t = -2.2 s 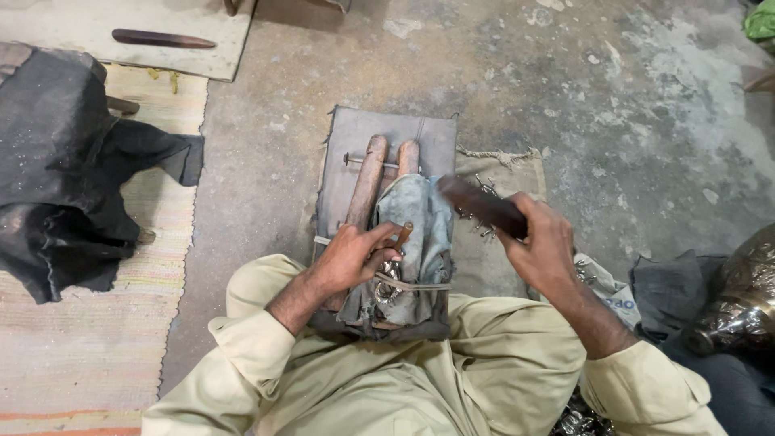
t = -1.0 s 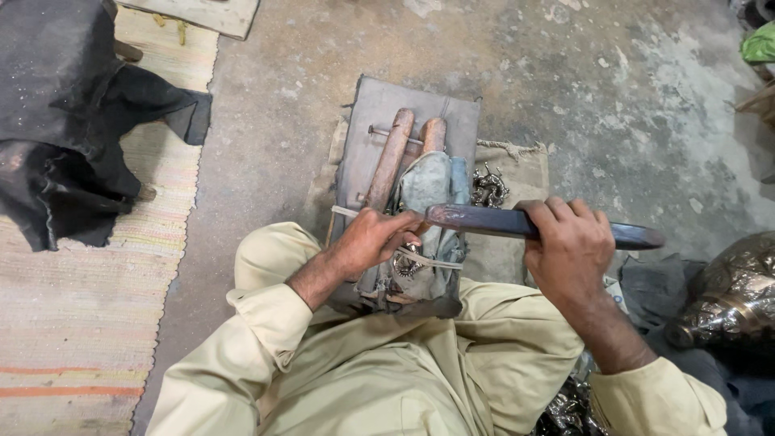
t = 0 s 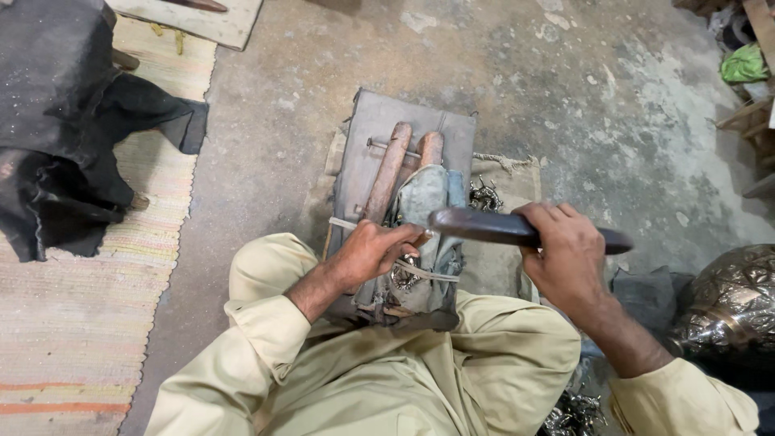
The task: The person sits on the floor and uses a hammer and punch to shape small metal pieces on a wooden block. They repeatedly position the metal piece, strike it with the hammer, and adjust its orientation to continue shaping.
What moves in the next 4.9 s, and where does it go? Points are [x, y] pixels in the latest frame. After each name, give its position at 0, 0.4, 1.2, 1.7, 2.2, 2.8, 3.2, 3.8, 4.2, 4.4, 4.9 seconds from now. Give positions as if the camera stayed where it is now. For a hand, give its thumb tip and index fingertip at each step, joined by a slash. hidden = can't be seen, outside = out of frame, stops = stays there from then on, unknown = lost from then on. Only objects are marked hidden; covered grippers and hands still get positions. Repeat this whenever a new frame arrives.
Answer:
dark wooden striking bar: [530, 230] [542, 235] [506, 240] [472, 185] [489, 165] [488, 166] [491, 155] [474, 168] [494, 172] [480, 172] [483, 174]
small rusty metal punch: [419, 240] [416, 243] [383, 223] [385, 230] [385, 229] [394, 229] [391, 230] [393, 237] stops
left hand: [401, 247]/[420, 230] [397, 251]/[420, 233] [394, 233]/[384, 217] [398, 237]/[385, 231] [400, 236]/[382, 222] [404, 237]/[388, 223] [406, 238]/[390, 227] [403, 245]/[391, 227] stops
right hand: [527, 238]/[526, 217] [533, 244]/[526, 219] [503, 258]/[512, 243] [474, 201]/[465, 169] [465, 173]/[443, 153] [479, 176]/[463, 160] [477, 166]/[463, 147] [478, 182]/[460, 153] [485, 186]/[467, 167] [481, 184]/[462, 166] [493, 187]/[473, 170]

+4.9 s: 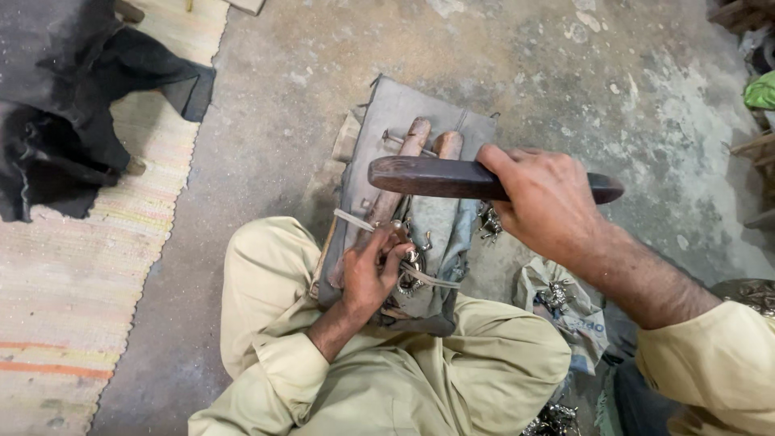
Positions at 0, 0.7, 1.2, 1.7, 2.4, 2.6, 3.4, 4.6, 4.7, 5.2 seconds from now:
dark wooden striking bar: [496, 182] [498, 162] [538, 194] [497, 202] [522, 206] [518, 208] [521, 192] [497, 202] [500, 203] [524, 194]
small rusty metal punch: [400, 235] [400, 235] [385, 233] [395, 234] [394, 231] [392, 231] [400, 238] [410, 211] stops
left hand: [407, 243]/[397, 222] [406, 247]/[398, 226] [398, 244]/[388, 228] [398, 244]/[393, 230] [400, 243]/[395, 226] [400, 242]/[397, 227] [398, 244]/[397, 230] [410, 230]/[408, 204] stops
right hand: [505, 197]/[487, 176] [502, 185]/[499, 164] [522, 206]/[505, 183] [496, 213]/[494, 188] [509, 214]/[500, 187] [510, 215]/[498, 188] [517, 213]/[518, 185] [476, 221]/[484, 194] [481, 216]/[486, 190] [517, 210]/[515, 180]

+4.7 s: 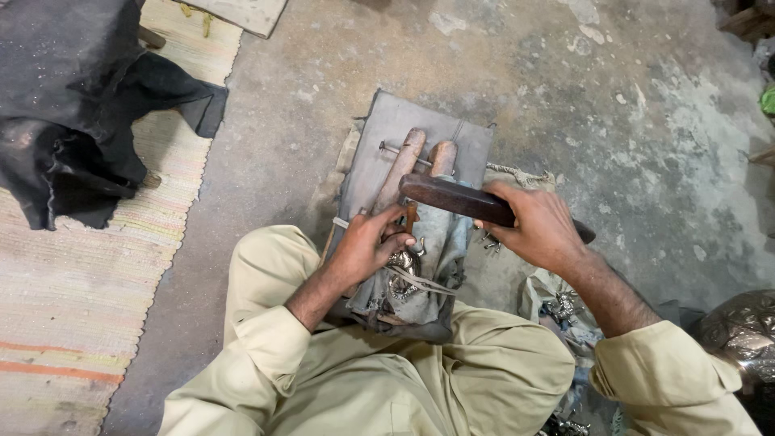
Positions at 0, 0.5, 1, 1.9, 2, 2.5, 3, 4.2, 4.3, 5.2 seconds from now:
dark wooden striking bar: [499, 211] [523, 202] [529, 207] [497, 209] [485, 198] [485, 169] [486, 165] [493, 186] [484, 180] [467, 152]
small rusty metal punch: [411, 219] [413, 219] [416, 219] [393, 234] [392, 233] [392, 227] [397, 230] [391, 222] [389, 222] [396, 224]
left hand: [410, 238]/[409, 212] [413, 241]/[412, 210] [415, 240]/[414, 210] [403, 244]/[388, 226] [403, 243]/[386, 226] [403, 240]/[388, 222] [408, 243]/[392, 224] [404, 235]/[393, 224] [403, 234]/[392, 220] [410, 239]/[397, 226]
right hand: [480, 224]/[484, 198] [517, 218]/[513, 188] [524, 218]/[516, 196] [493, 225]/[484, 195] [483, 211]/[476, 182] [477, 179]/[456, 152] [488, 187]/[472, 164] [491, 201]/[473, 171] [481, 194]/[464, 167] [472, 173]/[443, 155]

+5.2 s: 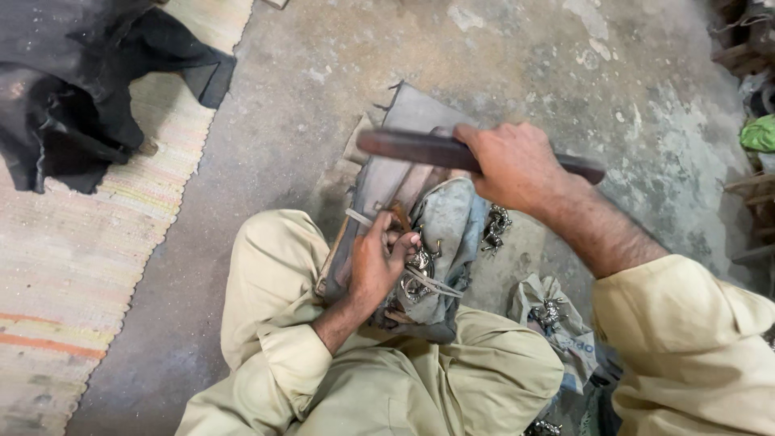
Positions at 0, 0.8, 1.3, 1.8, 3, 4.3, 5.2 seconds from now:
dark wooden striking bar: [482, 156] [516, 180] [514, 184] [490, 164] [516, 177] [484, 249] [516, 179]
left hand: [413, 236]/[401, 221] [416, 238]/[404, 212] [417, 240]/[405, 219] [417, 235]/[403, 219] [419, 234]/[408, 211] [404, 235]/[389, 209] [405, 234]/[392, 209]
right hand: [485, 178]/[458, 156] [509, 188]/[485, 164] [512, 187]/[487, 173] [495, 176]/[466, 157] [507, 185]/[483, 161] [475, 273]/[488, 250] [507, 194]/[503, 163]

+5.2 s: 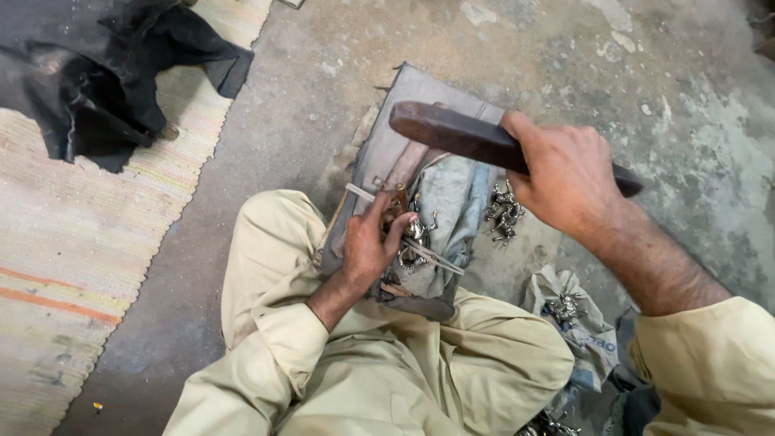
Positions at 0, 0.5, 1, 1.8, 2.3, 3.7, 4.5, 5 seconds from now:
dark wooden striking bar: [518, 151] [518, 161] [526, 199] [518, 189] [533, 189] [528, 183] [547, 197] [580, 156]
small rusty metal punch: [402, 201] [405, 203] [391, 206] [400, 217] [404, 218] [410, 215] [405, 211] [411, 215]
left hand: [410, 216]/[397, 191] [407, 218]/[398, 192] [399, 219]/[389, 197] [403, 224]/[400, 208] [404, 225]/[400, 208] [405, 226]/[405, 207] [408, 222]/[408, 207] [398, 232]/[407, 208]
right hand: [509, 168]/[504, 136] [512, 178]/[505, 149] [506, 215]/[507, 184] [511, 203]/[501, 167] [520, 197]/[509, 171] [517, 188]/[516, 166] [538, 198]/[513, 177] [541, 179]/[561, 163]

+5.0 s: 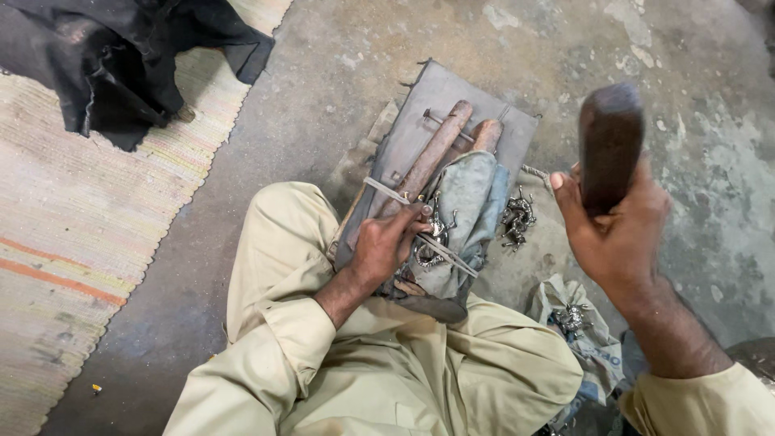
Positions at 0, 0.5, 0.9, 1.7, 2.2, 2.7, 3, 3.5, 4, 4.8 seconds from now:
dark wooden striking bar: [608, 163] [556, 209] [538, 253] [515, 303] [558, 263] [571, 248] [573, 263] [563, 257] [533, 278] [538, 265]
small rusty metal punch: [425, 214] [429, 222] [355, 187] [438, 220] [451, 225] [454, 226] [450, 224] [456, 229] [450, 213] [454, 225]
left hand: [410, 231]/[422, 207] [413, 232]/[424, 213] [369, 202]/[361, 183] [430, 231]/[444, 208] [429, 232]/[452, 215] [439, 237]/[456, 218] [441, 238]/[457, 220] [432, 234]/[460, 219] [442, 225]/[459, 201] [434, 233]/[461, 220]
right hand: [564, 185]/[587, 170] [551, 212]/[546, 188] [521, 269]/[536, 263] [497, 298]/[502, 290] [553, 263]/[552, 233] [555, 264]/[560, 232] [558, 267]/[563, 238] [555, 270]/[576, 242] [510, 291]/[524, 284] [540, 275]/[551, 250]

